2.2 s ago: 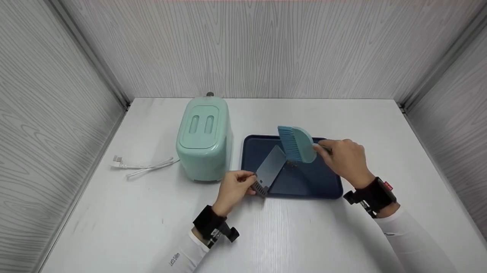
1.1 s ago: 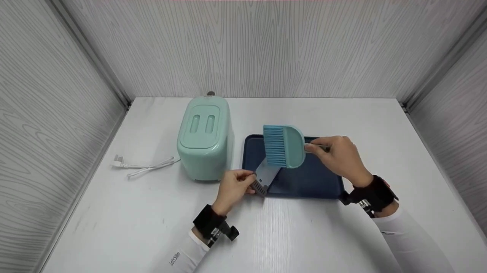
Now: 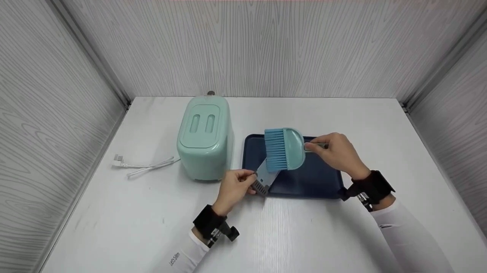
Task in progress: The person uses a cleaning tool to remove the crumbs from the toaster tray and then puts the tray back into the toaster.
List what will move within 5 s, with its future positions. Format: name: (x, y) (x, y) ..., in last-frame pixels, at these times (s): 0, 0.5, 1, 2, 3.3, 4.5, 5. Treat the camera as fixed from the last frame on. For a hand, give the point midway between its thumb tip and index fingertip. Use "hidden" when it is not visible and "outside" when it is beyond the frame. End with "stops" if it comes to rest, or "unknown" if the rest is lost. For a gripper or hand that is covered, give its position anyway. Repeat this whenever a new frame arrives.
teal hand brush: (293, 149) (300, 143) (304, 145) (305, 143) (304, 147) (286, 166) (289, 165)
metal toaster crumb tray with gray handle: (266, 174) (269, 170) (269, 170) (269, 169) (269, 169) (259, 187) (260, 178)
right hand: (302, 143) (309, 138) (312, 140) (313, 140) (313, 147) (297, 161) (298, 160)

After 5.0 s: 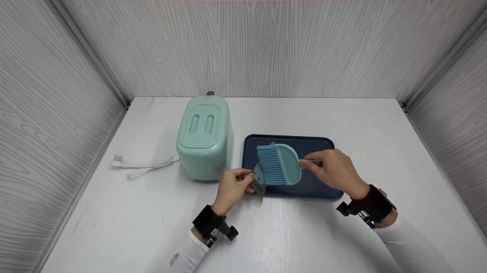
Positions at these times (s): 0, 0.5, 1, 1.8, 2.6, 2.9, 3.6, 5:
teal hand brush: (288, 165) (293, 158) (297, 153) (299, 148) (302, 145) (297, 148) (298, 147) (295, 145)
metal toaster crumb tray with gray handle: (259, 178) (264, 171) (267, 170) stops
right hand: (297, 160) (302, 157) (309, 155) (310, 151) (314, 150) (309, 152) (312, 153) (309, 151)

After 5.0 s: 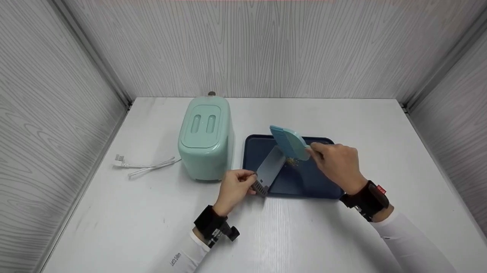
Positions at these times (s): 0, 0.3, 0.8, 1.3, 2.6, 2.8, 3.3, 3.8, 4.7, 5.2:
teal hand brush: (296, 145) (298, 149) (301, 148) (298, 153) (317, 144) (322, 145) (329, 146) (332, 151) (335, 159) (347, 152)
metal toaster crumb tray with gray handle: (270, 170) (270, 169) (268, 169) (267, 170) (271, 169) (271, 169) (268, 167) (265, 166) (258, 171) (257, 170)
left hand: (253, 172) (254, 172) (252, 172) (253, 171) (253, 173) (253, 173) (253, 173) (250, 175) (245, 184) (245, 184)
right hand: (309, 151) (311, 155) (312, 152) (309, 153) (327, 146) (332, 147) (341, 150) (345, 157) (349, 172) (360, 167)

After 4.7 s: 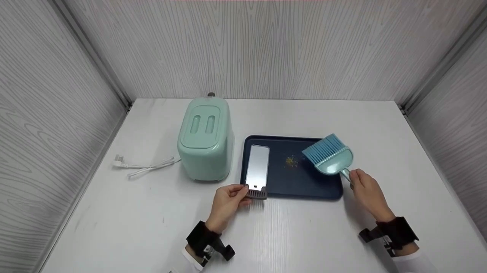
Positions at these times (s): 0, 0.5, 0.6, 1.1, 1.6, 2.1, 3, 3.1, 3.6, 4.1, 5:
teal hand brush: (333, 159) (346, 153) (349, 152) (365, 149) (369, 156) (366, 158) stops
right hand: (348, 172) (358, 168) (362, 166) (377, 163) (381, 166) (379, 165) (377, 173) (377, 173) (377, 172) (359, 163) (307, 170)

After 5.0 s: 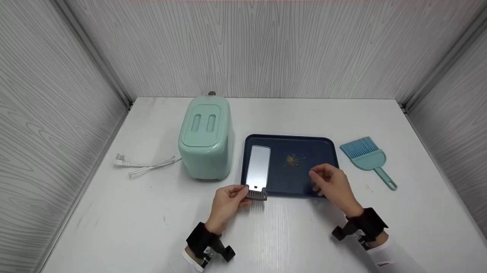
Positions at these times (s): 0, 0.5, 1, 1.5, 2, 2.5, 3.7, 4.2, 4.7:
metal toaster crumb tray with gray handle: (258, 171) (259, 171) (258, 171) (258, 171) (257, 172) (250, 182) (224, 211) (213, 214) (209, 209)
left hand: (245, 185) (245, 184) (245, 184) (246, 184) (241, 181) (221, 172) (196, 149) (200, 145) (201, 145)
right hand: (307, 169) (281, 183) (264, 188) (258, 190) (257, 193) (251, 204) (228, 232) (217, 236) (212, 232)

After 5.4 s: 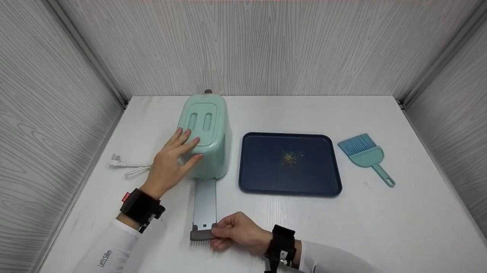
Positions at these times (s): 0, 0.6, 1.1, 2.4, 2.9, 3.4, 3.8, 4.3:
metal toaster crumb tray with gray handle: (205, 209) (205, 209) (204, 209) (204, 201) (204, 198) (204, 196) stops
right hand: (208, 231) (208, 233) (208, 233) (206, 218) (206, 212) (205, 209) (204, 206) (204, 203)

